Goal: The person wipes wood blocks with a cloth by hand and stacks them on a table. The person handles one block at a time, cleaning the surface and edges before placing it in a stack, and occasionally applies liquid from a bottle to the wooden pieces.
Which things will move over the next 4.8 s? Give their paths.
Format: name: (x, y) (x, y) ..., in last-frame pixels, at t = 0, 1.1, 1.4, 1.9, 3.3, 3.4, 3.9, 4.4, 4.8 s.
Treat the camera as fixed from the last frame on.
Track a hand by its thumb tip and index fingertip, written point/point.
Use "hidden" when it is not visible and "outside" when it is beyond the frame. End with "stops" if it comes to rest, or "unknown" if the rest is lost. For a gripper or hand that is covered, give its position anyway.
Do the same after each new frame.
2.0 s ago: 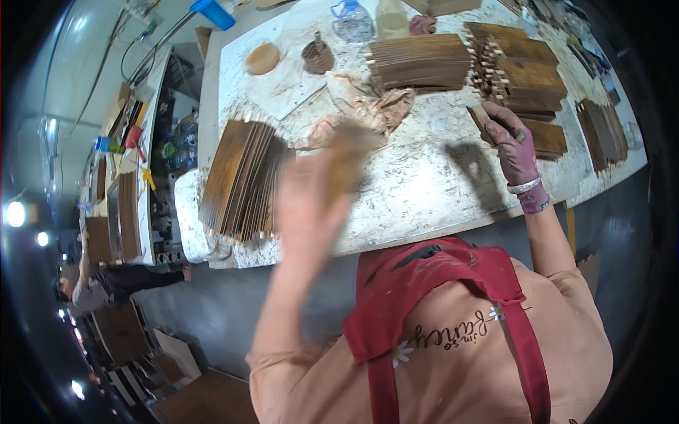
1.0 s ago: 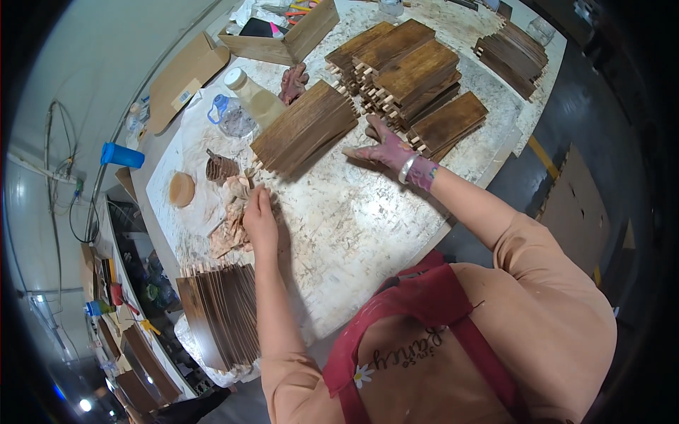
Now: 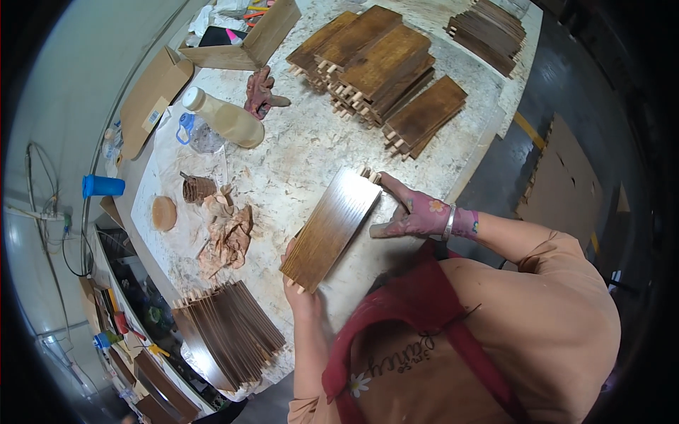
small sanding block: (379, 229) (415, 193) (313, 288) (404, 123) (314, 180) (309, 193) (314, 289) (362, 223) (294, 310)
stained crumpled cloth: (225, 233) (225, 233) (225, 233) (225, 233) (277, 224) (315, 239) (282, 222) (276, 220) (349, 191)
short stack of wooden boards: (332, 230) (346, 223) stops
brown wooden board: (330, 228) (345, 214) (345, 214) (336, 209) (329, 211) stops
left hand: (286, 257)/(290, 244) (341, 209)/(313, 177) (323, 203)/(317, 189) (363, 197)/(327, 164) (295, 260)/(283, 243) (323, 274)/(313, 255) (298, 246)/(279, 244) (280, 241)/(270, 242) (362, 228)/(363, 200)
right hand: (385, 231)/(384, 177) (414, 213)/(401, 182) (336, 291)/(317, 291) (412, 140)/(395, 104) (322, 172)/(305, 167) (317, 185)/(301, 175) (340, 283)/(314, 285) (374, 247)/(351, 232) (307, 314)/(287, 303)

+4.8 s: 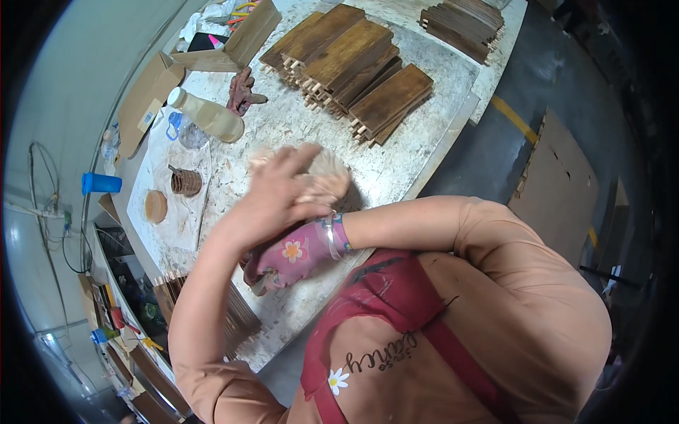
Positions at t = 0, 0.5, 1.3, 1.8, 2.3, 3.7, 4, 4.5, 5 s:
small sanding block: (261, 284) (262, 263) (368, 128) (302, 147) (273, 198) (248, 135) (343, 102) (339, 136) (352, 176)
stained crumpled cloth: (316, 175) (263, 142) (264, 167) stops
brown wooden board: (299, 195) (299, 195) (290, 204) (300, 193) (264, 235) (279, 196) (163, 298) (173, 326) (173, 326)
left hand: (320, 204)/(322, 179) (272, 137)/(260, 120) (274, 213)/(268, 199) (313, 213)/(286, 180) (325, 207)/(317, 185) (305, 214)/(278, 184) (184, 307)/(150, 291) (255, 256)/(224, 234) (309, 209)/(295, 177)
right hand: (272, 288)/(257, 278) (258, 277)/(255, 264) (374, 117)/(357, 109) (307, 157)/(301, 142) (274, 215)/(267, 200) (251, 131)/(245, 120) (357, 84)/(335, 83) (337, 137)/(332, 122) (353, 188)/(339, 168)

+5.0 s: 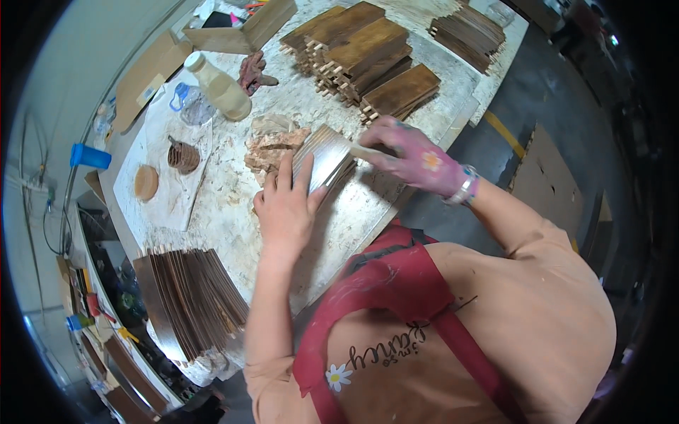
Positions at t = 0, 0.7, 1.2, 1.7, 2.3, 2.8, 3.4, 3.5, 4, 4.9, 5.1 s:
small sanding block: (368, 154) (371, 122) (272, 222) (251, 146) (358, 111) (346, 147) (243, 220) (247, 214) (267, 180) (318, 109) (304, 175)
brown wooden board: (321, 161) (321, 161) (321, 161) (279, 203) (315, 173) (283, 227) (283, 227) (283, 227) (283, 227) (261, 184) (186, 272)
left hand: (317, 188)/(305, 154) (301, 169)/(295, 146) (350, 158)/(336, 126) (347, 166)/(319, 136) (308, 169)/(289, 150) (329, 184)/(303, 153) (333, 199)/(328, 183) (333, 195)/(329, 179) (341, 186)/(329, 166) (282, 217)/(248, 199) (219, 291)/(184, 282)
right hand: (369, 165)/(357, 145) (379, 144)/(370, 127) (298, 221)/(271, 209) (259, 151)/(242, 142) (363, 107)/(353, 99) (349, 154)/(341, 142) (253, 221)/(248, 211) (262, 221)/(255, 212) (291, 224)/(287, 223) (324, 110)/(310, 102) (319, 174)/(302, 165)

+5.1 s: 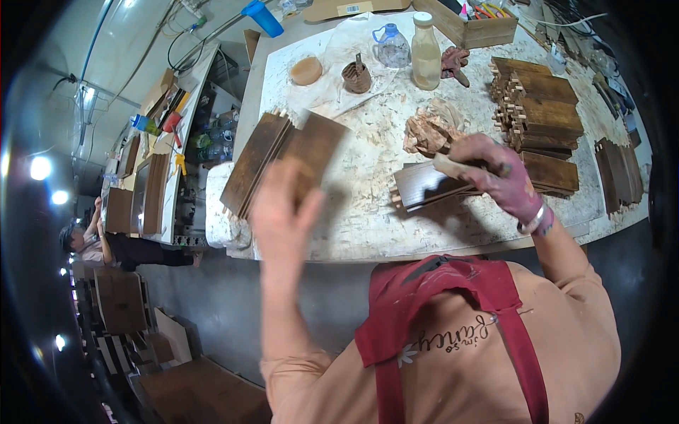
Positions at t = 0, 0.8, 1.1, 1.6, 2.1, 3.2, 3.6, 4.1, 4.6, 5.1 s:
small sanding block: (454, 167) (459, 168) (459, 168) (459, 168) (459, 168) (498, 136) (457, 102) (400, 88) (375, 70) (353, 66)
tall stack of wooden boards: (260, 164) (276, 170) (286, 169) (240, 200) (234, 201) (224, 201) stops
brown wooden board: (309, 157) (262, 161) (273, 163) (219, 195) (209, 193) (199, 191) stops
flat applicator stick: (359, 61) (359, 61) (359, 61) (359, 61) (359, 61) (359, 61) (359, 61) (357, 69) (345, 66) (343, 66)
left hand: (318, 192)/(297, 163) (234, 159)/(257, 162) (257, 164)/(279, 162) (233, 202)/(246, 197) (244, 253)/(250, 250) (414, 213)/(426, 157) (343, 64)/(344, 55) (355, 71)/(354, 71) (335, 54)/(336, 56) (334, 55)/(336, 58)
right hand: (466, 176)/(457, 159) (350, 194)/(349, 184) (309, 164)/(304, 169) (269, 183)/(261, 189) (265, 202)/(276, 181) (507, 139)/(491, 136) (472, 96)/(452, 106) (403, 92)/(400, 93) (385, 79)/(379, 63) (367, 64)/(357, 60)

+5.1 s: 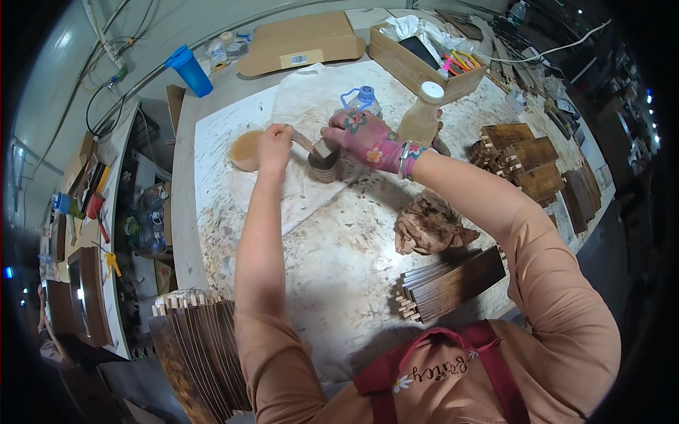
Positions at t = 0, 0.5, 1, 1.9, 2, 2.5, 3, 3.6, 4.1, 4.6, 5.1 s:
small sanding block: (324, 147) (342, 152) (345, 154) (506, 253) (503, 252) (511, 286) (427, 325) (522, 269) (415, 318) (511, 247) (489, 242)
stained crumpled cloth: (432, 225) (432, 225) (432, 225) (432, 225) (432, 225) (432, 225) (432, 225) (432, 225) (432, 225) (433, 222) (430, 297)
thin bundle of wooden boards: (458, 284) (458, 284) (458, 284) (458, 284) (458, 284) (458, 284) (458, 284) (485, 273) (486, 284) (487, 298) (487, 298)
flat applicator stick: (303, 142) (310, 148) (321, 148) stops
left hand: (292, 128)/(293, 131) (299, 136)/(297, 136) (313, 138)/(311, 135) (451, 304)/(457, 276) (449, 302)/(453, 276) (452, 296)/(453, 272) (447, 276)/(451, 249) (464, 292)/(469, 264) (474, 312)/(470, 287) (434, 209)/(429, 192) (431, 287)/(423, 269)
right hand: (341, 144)/(328, 138) (347, 143)/(340, 153) (341, 146)/(338, 154) (513, 257)/(501, 243) (510, 254)/(498, 241) (516, 289)/(506, 276) (433, 335)/(431, 325) (519, 278)/(523, 252) (432, 305)/(414, 303) (518, 246)/(500, 220) (497, 246)/(483, 229)

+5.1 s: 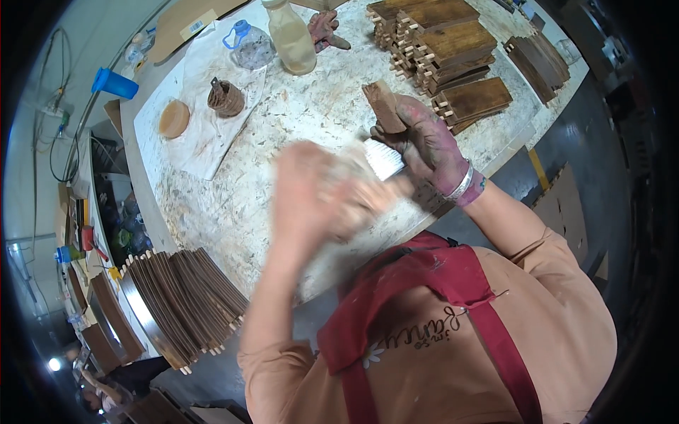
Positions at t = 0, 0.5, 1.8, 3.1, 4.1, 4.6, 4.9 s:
small sanding block: (383, 107) (368, 123) (284, 234) (386, 204) stops
stained crumpled cloth: (352, 189) (342, 188) (402, 161) (338, 108) stops
thin bundle of wooden boards: (380, 159) (380, 159) hidden (401, 160) (433, 190) (518, 133) (558, 144)
left hand: (343, 176)/(328, 159) (315, 182)/(301, 168) (409, 171)/(430, 141) (339, 206)/(334, 154) (365, 166)/(368, 161) (514, 141)/(482, 104) (543, 154)/(539, 127)
right hand: (400, 109)/(382, 98) (386, 119)/(372, 110) (293, 247)/(273, 223) (450, 190)/(463, 131) (469, 205)/(468, 176) (515, 173)/(522, 154) (565, 163)/(571, 127)

